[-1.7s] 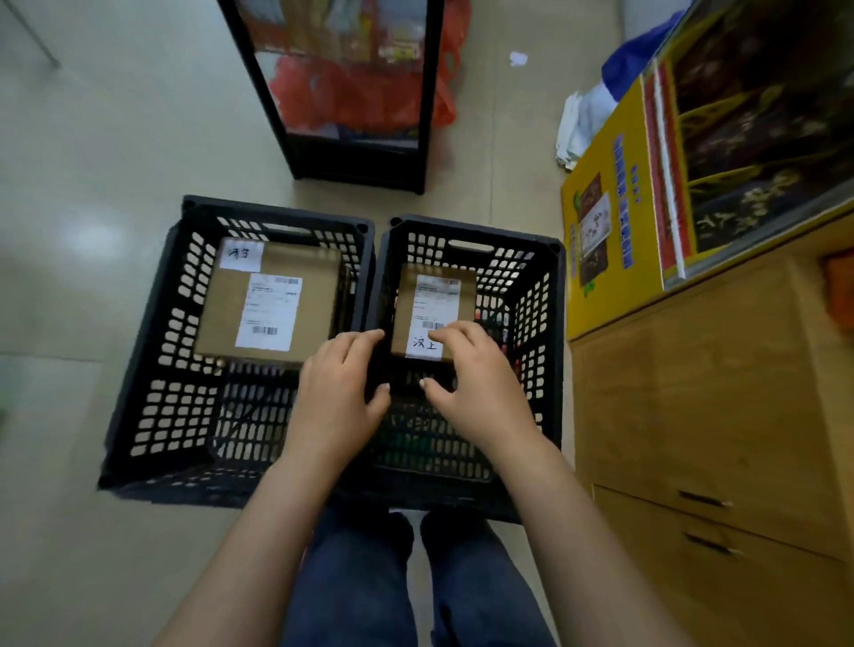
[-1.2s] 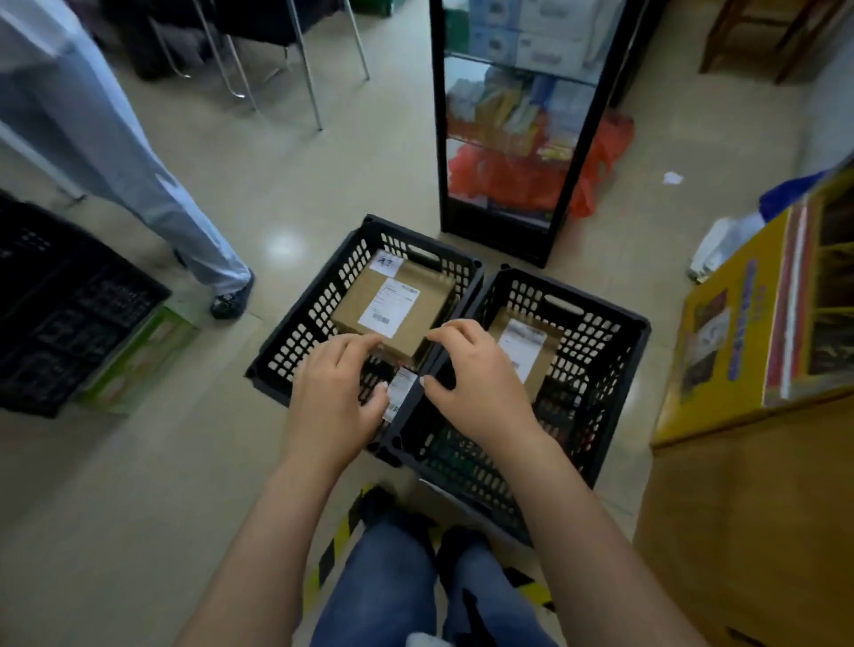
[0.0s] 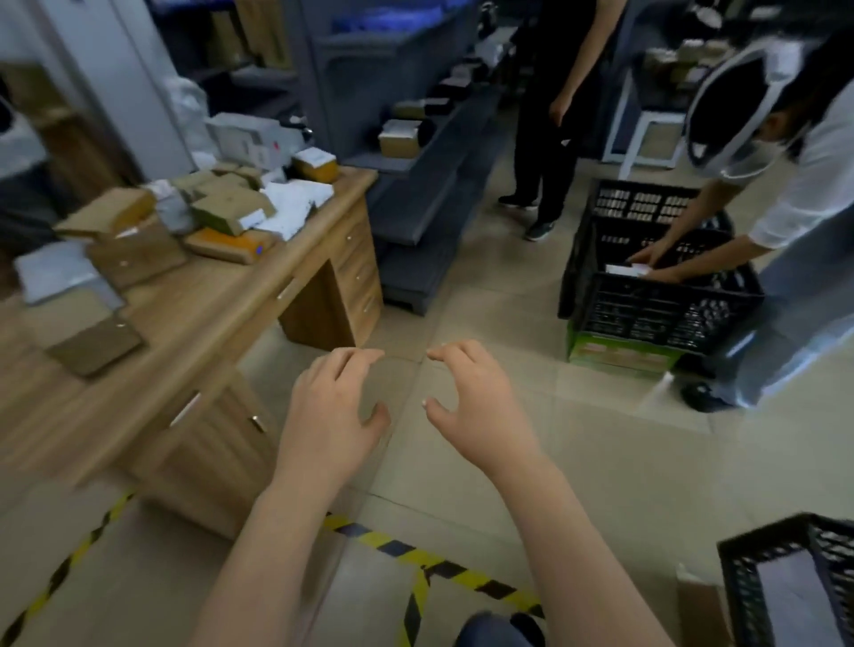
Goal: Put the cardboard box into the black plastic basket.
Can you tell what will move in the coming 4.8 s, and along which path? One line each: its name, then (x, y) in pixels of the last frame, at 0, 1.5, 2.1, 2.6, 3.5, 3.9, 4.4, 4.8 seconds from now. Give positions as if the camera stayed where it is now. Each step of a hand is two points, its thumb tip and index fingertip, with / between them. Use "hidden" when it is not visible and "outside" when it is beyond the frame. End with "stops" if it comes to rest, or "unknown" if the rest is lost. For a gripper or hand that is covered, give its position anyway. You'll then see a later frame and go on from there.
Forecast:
brown cardboard box with red circle on its label: (83, 331) (83, 331) (83, 331) (72, 348) (27, 360) (13, 384) outside outside
left hand: (382, 410)/(377, 358) (56, 286)/(32, 263) (59, 332)/(28, 310) (71, 355)/(8, 334) (23, 377)/outside (5, 393)/outside outside outside
right hand: (426, 398)/(428, 350) (107, 265)/(87, 239) (103, 317)/(96, 294) (93, 330)/(78, 303) (29, 348)/(10, 316) (25, 373)/(14, 343) outside outside

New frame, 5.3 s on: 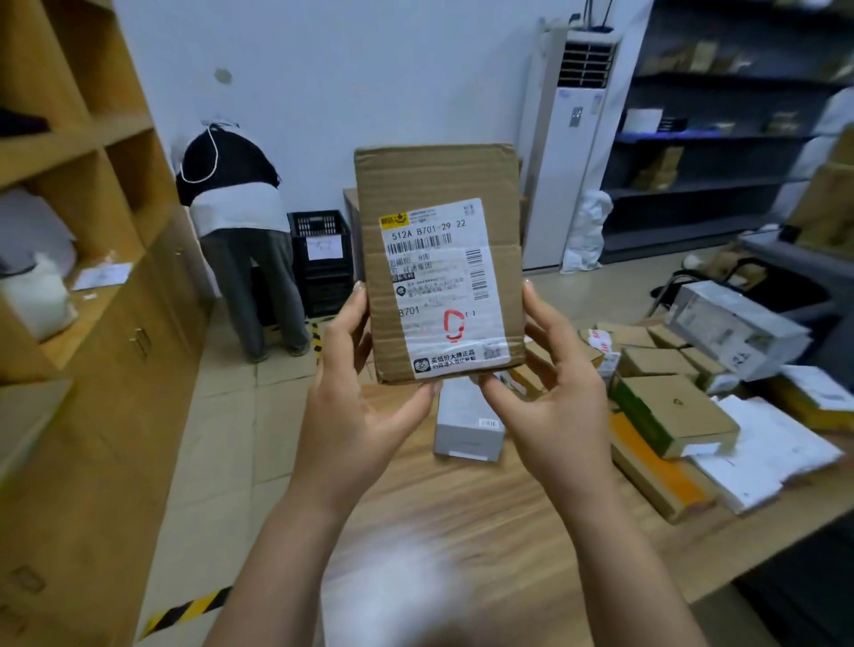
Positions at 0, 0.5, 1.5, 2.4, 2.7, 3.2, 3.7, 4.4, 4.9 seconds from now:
brown cardboard box with red circle on its label: (442, 263) (453, 254) (615, 336) outside outside hidden hidden hidden hidden
left hand: (438, 388)/(369, 291) (456, 382)/(381, 283) (599, 446)/(535, 348) outside/(836, 552) outside unknown
right hand: (479, 373)/(524, 289) (493, 369)/(534, 294) (631, 443)/(677, 373) outside outside unknown

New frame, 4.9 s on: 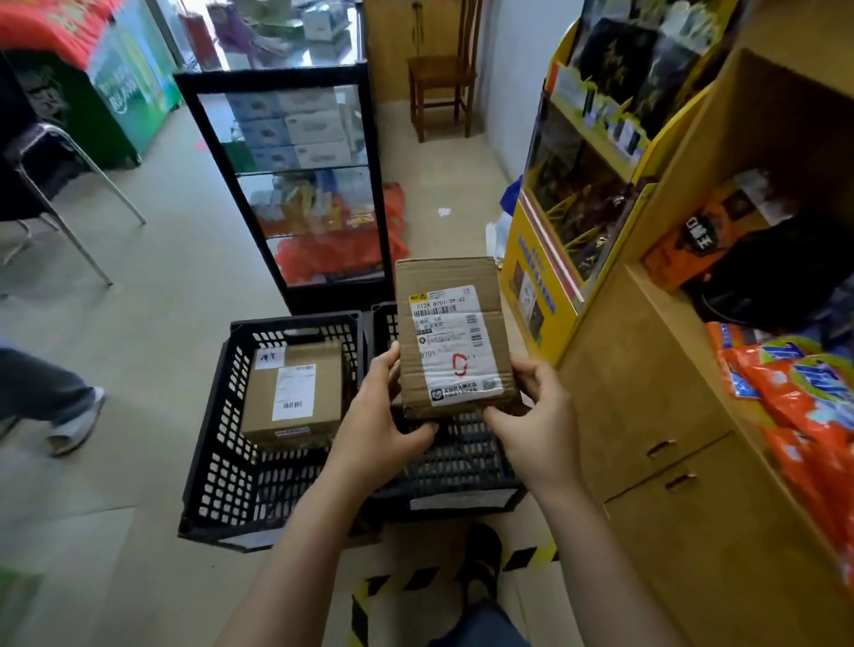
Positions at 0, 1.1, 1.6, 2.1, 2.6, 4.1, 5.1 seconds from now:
brown cardboard box with red circle on its label: (454, 337) (458, 329) (462, 348) (459, 349) (459, 356) (472, 313) hidden
left hand: (440, 424)/(404, 342) (430, 377)/(436, 335) (433, 400)/(417, 369) (424, 399)/(409, 371) (426, 399)/(410, 371) (355, 373)/(330, 351) unknown
right hand: (479, 403)/(500, 360) (438, 362)/(489, 334) (444, 377)/(488, 345) (442, 376)/(484, 350) (449, 375)/(454, 363) (380, 350)/(364, 323) unknown

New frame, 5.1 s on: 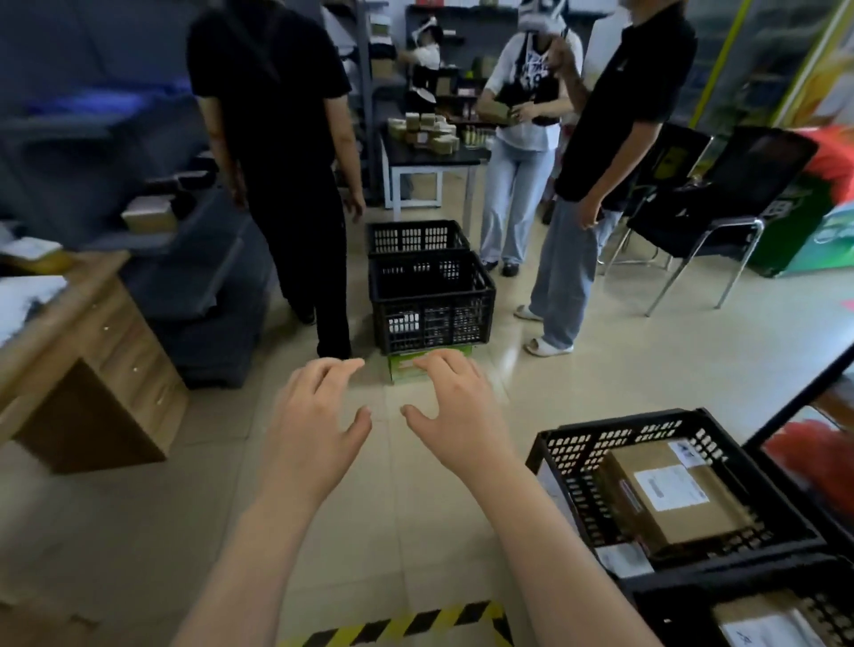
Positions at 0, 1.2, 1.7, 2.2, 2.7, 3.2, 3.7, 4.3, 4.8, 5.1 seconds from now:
left hand: (363, 410)/(358, 365) (16, 332)/outside outside outside outside outside outside outside outside outside
right hand: (404, 405)/(413, 358) (42, 315)/(29, 283) outside outside outside outside outside outside outside outside

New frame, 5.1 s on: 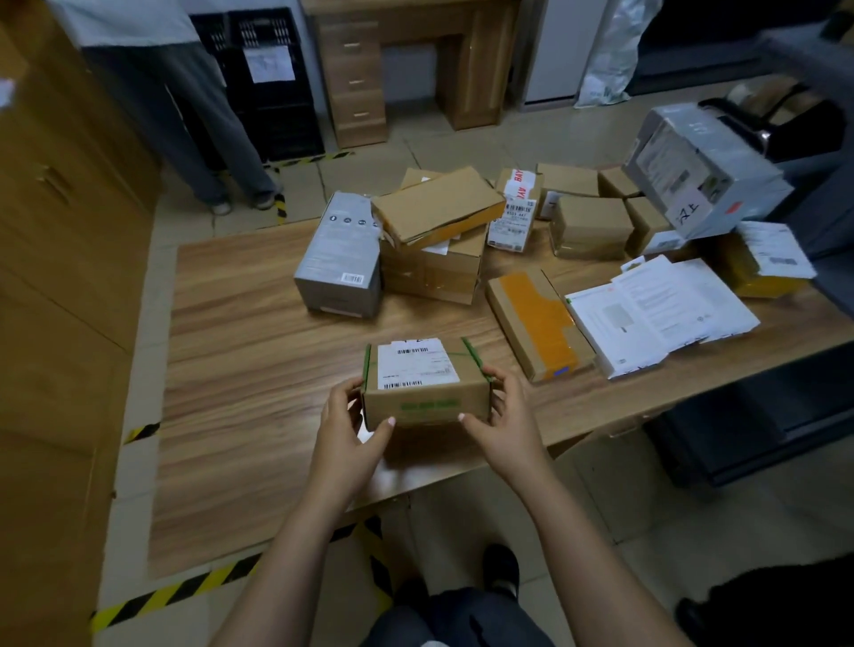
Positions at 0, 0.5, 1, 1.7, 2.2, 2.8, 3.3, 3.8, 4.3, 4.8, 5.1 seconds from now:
flat cardboard box with green sides: (424, 382) (426, 400) (418, 400) (413, 382) (399, 386) (397, 383) (351, 286) (388, 156) (602, 56) (729, 91) (768, 116)
left hand: (392, 422)/(367, 380) (399, 463)/(369, 412) (395, 447)/(349, 401) (408, 437)/(365, 405) (467, 427)/(371, 422) (434, 440)/(346, 401) (349, 379)/(253, 290) (345, 321)/(231, 135) (540, 250)/(461, 22) (719, 246)/(656, 47) (736, 262)/(717, 74)
right hand: (459, 418)/(478, 368) (461, 460)/(474, 405) (471, 429)/(477, 379) (472, 417)/(459, 350) (453, 389)/(432, 329) (459, 413)/(432, 353) (405, 354)/(422, 254) (444, 294)/(521, 144) (646, 230)/(814, 22) (756, 237)/outside (801, 250)/outside

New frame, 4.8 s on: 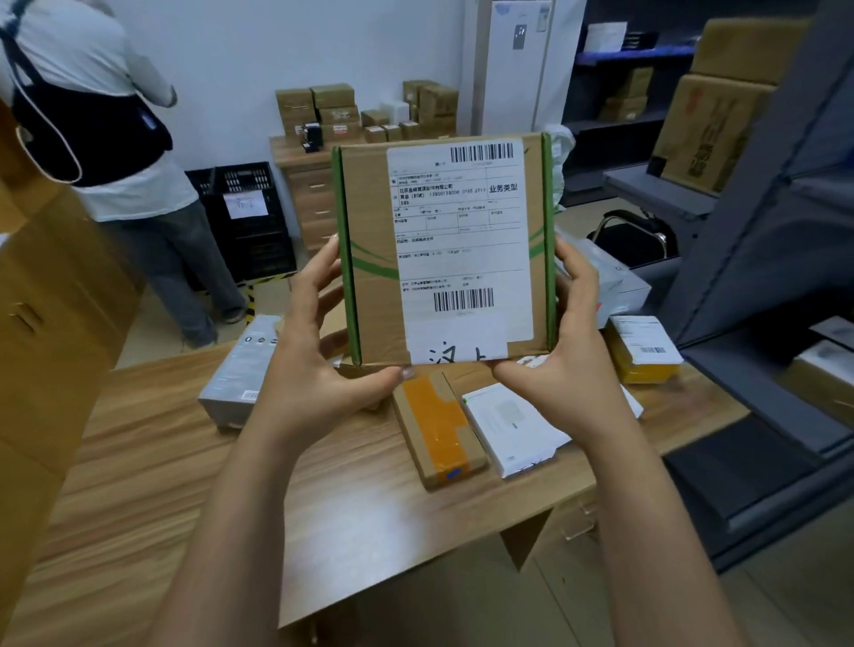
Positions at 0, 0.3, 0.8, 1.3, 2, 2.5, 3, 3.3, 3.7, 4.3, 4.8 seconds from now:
flat cardboard box with green sides: (444, 251) (496, 264) (519, 289) (447, 370) outside hidden hidden hidden hidden hidden hidden
left hand: (416, 372)/(343, 238) (463, 378)/(404, 248) (472, 397)/(431, 261) (360, 470)/(375, 313) outside unknown
right hand: (483, 356)/(546, 238) (529, 363)/(595, 251) (539, 390)/(622, 288) (433, 485)/(568, 393) unknown

